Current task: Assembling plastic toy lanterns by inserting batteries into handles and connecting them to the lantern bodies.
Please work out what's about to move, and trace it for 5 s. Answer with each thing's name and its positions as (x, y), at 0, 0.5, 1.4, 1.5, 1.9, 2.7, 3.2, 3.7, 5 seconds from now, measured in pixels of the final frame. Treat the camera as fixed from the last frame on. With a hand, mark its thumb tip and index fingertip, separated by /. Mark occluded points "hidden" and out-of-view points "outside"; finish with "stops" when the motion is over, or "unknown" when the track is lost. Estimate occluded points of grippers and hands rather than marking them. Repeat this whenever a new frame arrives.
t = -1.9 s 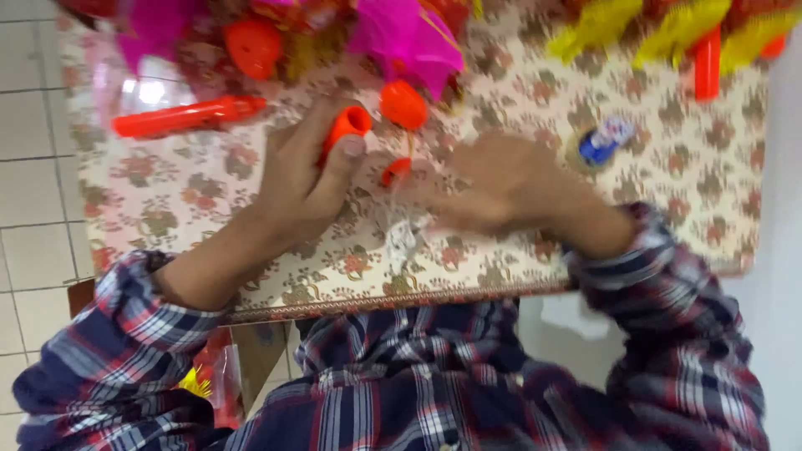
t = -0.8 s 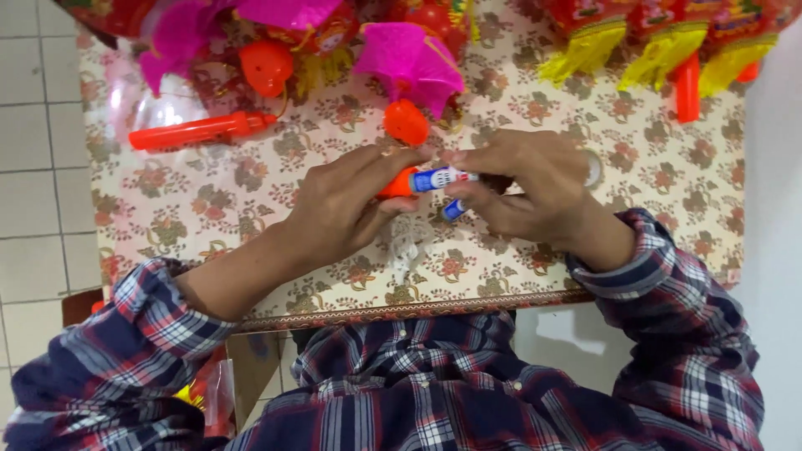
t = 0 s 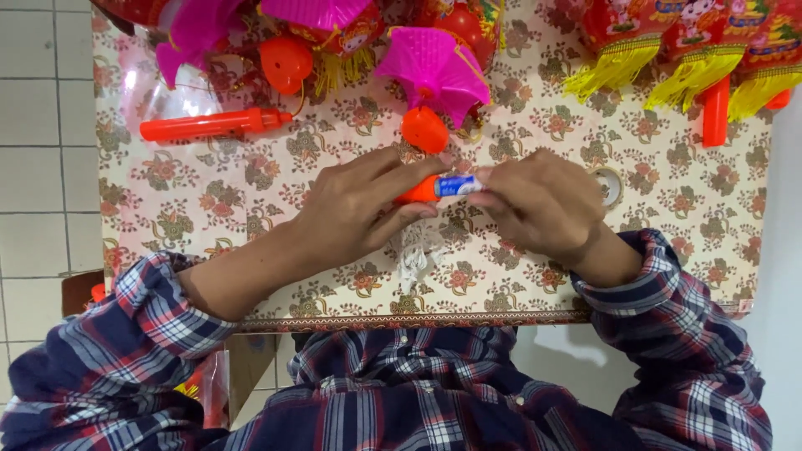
orange handle tube: (414, 192) (423, 202) (393, 191) (375, 183) (408, 182) (401, 188) (394, 179) (388, 182) (385, 176)
orange handle cap: hidden hidden (425, 188) (416, 200) (433, 185) (434, 188) (442, 177) stops
blue and white battery: (460, 185) (447, 199) hidden hidden hidden hidden hidden hidden hidden
blue and white battery: (485, 199) (496, 192) (416, 187) (417, 186) (423, 181) hidden hidden hidden hidden
left hand: (433, 210)/(445, 161) (438, 219)/(450, 176) (417, 203)/(392, 197) (403, 192)/(370, 193) (411, 187)/(433, 151) (414, 201)/(423, 173) (413, 196)/(415, 164) (407, 197)/(411, 166) (407, 187)/(389, 168)
right hand: (474, 201)/(482, 183) (491, 223)/(529, 200) (461, 207)/(437, 201) (450, 193)/(419, 189) (429, 197)/(422, 170) (434, 201)/(433, 179) (446, 188)/(447, 173) stops

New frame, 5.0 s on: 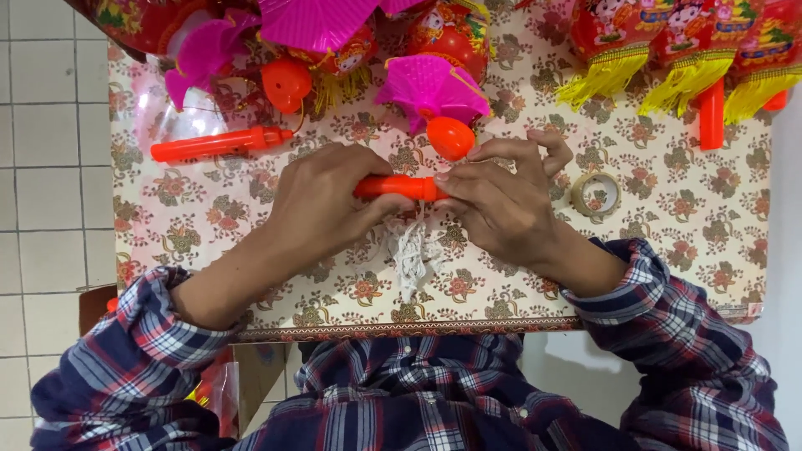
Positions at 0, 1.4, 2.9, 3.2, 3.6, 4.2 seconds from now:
orange handle tube: (382, 188) (407, 197) (325, 120) (327, 126) stops
orange handle cap: (434, 189) (438, 198) (337, 69) (339, 93) stops
red lantern with pink roof: (439, 68) (439, 68) (439, 120) stops
left hand: (404, 198)/(386, 180) (406, 201)/(402, 179) (340, 139)/(334, 160) (331, 147)/(325, 185) (338, 149)/(323, 186) (349, 136)/(320, 187)
right hand: (434, 201)/(437, 186) (438, 208)/(441, 188) (441, 170)/(479, 94) stops

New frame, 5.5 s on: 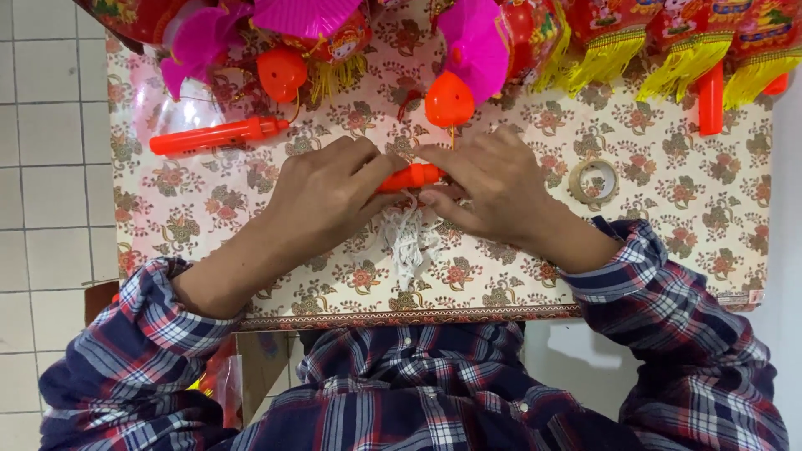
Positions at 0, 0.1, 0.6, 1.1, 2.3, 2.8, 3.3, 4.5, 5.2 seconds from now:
orange handle tube: (392, 180) (398, 184) (409, 184) (396, 187) (395, 185) (404, 176) (397, 182) (405, 176) (391, 187)
left hand: (407, 187)/(396, 167) (410, 192)/(404, 170) (409, 197)/(402, 176) (414, 221)/(398, 172) (399, 195)/(390, 166) (401, 184)/(390, 170) (405, 197)/(392, 169) (402, 185)/(404, 164) (401, 199)/(389, 177)
right hand: (423, 192)/(421, 154) (426, 201)/(415, 157) (428, 193)/(423, 179) (428, 192)/(425, 168) (427, 189)/(423, 164) (429, 185)/(426, 159) (429, 188)/(424, 162) (429, 185)/(420, 156) (428, 187)/(417, 162)

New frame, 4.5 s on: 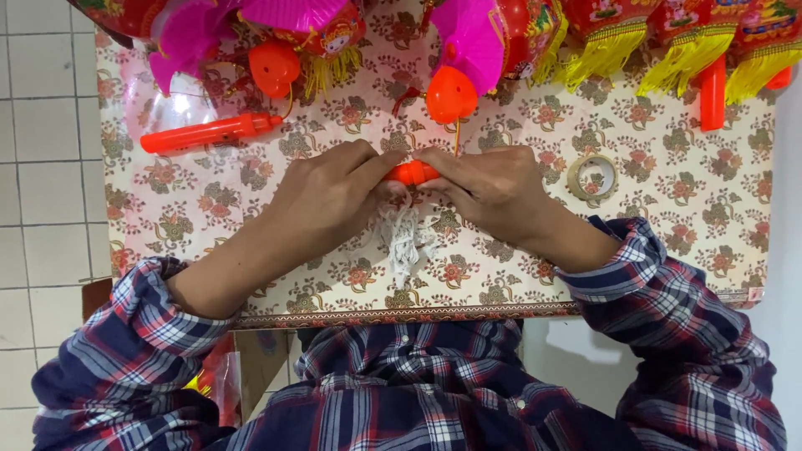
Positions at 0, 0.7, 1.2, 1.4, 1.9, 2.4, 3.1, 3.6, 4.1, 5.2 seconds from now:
orange handle tube: (400, 173) (386, 185) (400, 171) (393, 158) (402, 174) (404, 172) (403, 168) (365, 165) (385, 157) (356, 154)
orange handle cap: (426, 172) (423, 177) (429, 164) (431, 154) (410, 144) stops
blue and white battery: hidden hidden hidden hidden hidden hidden hidden hidden (468, 161) (592, 181)
blue and white battery: hidden hidden hidden (412, 153) (425, 172) (614, 127) (592, 173) stops
left hand: (397, 182)/(399, 161) (396, 196)/(383, 175) (389, 170)/(388, 169) (385, 158)/(386, 153) (400, 176)/(399, 165) (393, 171)/(400, 160) (396, 167)/(405, 150) (396, 171)/(410, 171) (356, 139)/(386, 137) (380, 160)/(351, 129)
right hand: (424, 182)/(415, 153) (424, 184)/(412, 158) (431, 173)/(420, 149) (427, 168)/(419, 135) (427, 178)/(417, 160) (631, 99)/(639, 99) (585, 123)/(612, 133) (430, 181)/(407, 200) (494, 139)/(468, 142) (605, 164)/(627, 163)

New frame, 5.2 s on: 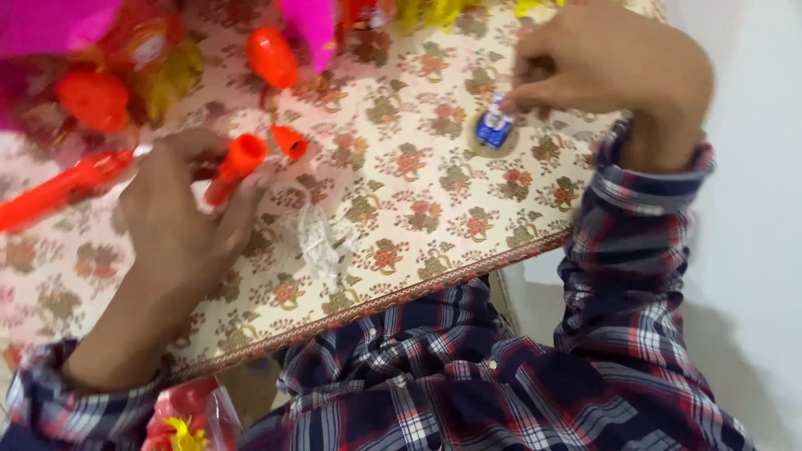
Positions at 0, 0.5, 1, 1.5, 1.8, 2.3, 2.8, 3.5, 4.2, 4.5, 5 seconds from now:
orange handle tube: (233, 172) (242, 173) (234, 183) (243, 194) (249, 196) (267, 177) (245, 183) (252, 186) (250, 186) (251, 185) (267, 181)
orange handle cap: (288, 142) (284, 155) (298, 174) (285, 172) (284, 176) (292, 167) (295, 162) (291, 168) (292, 164) (295, 164) (300, 167)
left hand: (264, 170)/(216, 145) (246, 177)/(244, 171) (245, 186)/(239, 184) (253, 191)/(269, 166) (264, 193)/(276, 168) (252, 173)/(228, 203) (290, 208)/(242, 170) (298, 205)/(248, 159) (283, 191)/(241, 155) (275, 186)/(253, 162) (298, 198)/(247, 149)
right hand: (504, 105)/(526, 97) (290, 162)/(264, 144) (284, 189)/(285, 157) (280, 192)/(276, 157) (283, 196)/(280, 159) (277, 193)/(279, 150) (278, 186)/(282, 146) (274, 196)/(276, 153) (275, 189)/(280, 148) (282, 185)/(283, 146) (288, 188)/(297, 152)

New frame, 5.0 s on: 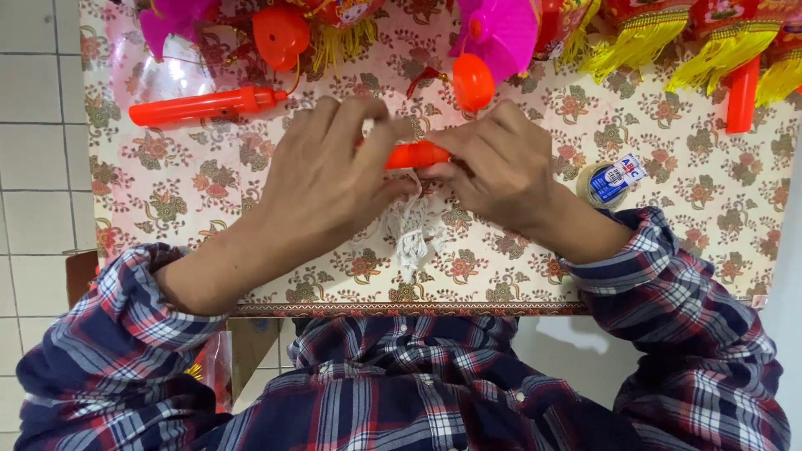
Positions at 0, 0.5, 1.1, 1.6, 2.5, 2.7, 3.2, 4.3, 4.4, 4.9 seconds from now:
orange handle tube: (397, 157) (393, 165) (345, 106) (316, 81) (347, 107) (349, 107) (347, 109) (376, 176) (377, 182) (289, 88)
orange handle cap: (432, 154) (438, 164) (364, 101) (303, 30) (348, 88) (350, 88) (346, 96) (419, 227) (407, 221) (272, 63)
red lantern with pink roof: (524, 30) (524, 30) (460, 63) (421, 94) (425, 105) (416, 106) (408, 105) (424, 118) (424, 113) (400, 68)
white stringy rag: (412, 232) (412, 232) (412, 232) (412, 232) (437, 146) (457, 116) (444, 107) (472, 77) (473, 77) (415, 107)
left hand: (414, 181)/(398, 122) (393, 146)/(409, 138) (372, 162)/(350, 104) (404, 143)/(321, 41) (410, 186)/(363, 72) (408, 182)/(363, 73) (411, 183)/(367, 81) (415, 167)/(412, 171) (420, 160)/(401, 159) (387, 157)/(320, 53)
right hand: (425, 171)/(436, 140) (429, 180)/(441, 147) (500, 84)/(506, 22) (464, 172)/(474, 177) (442, 159)/(436, 153) (459, 125)/(455, 114) (453, 131)/(442, 114) (482, 165)/(465, 54) (471, 183)/(477, 53) (415, 224)/(411, 126)

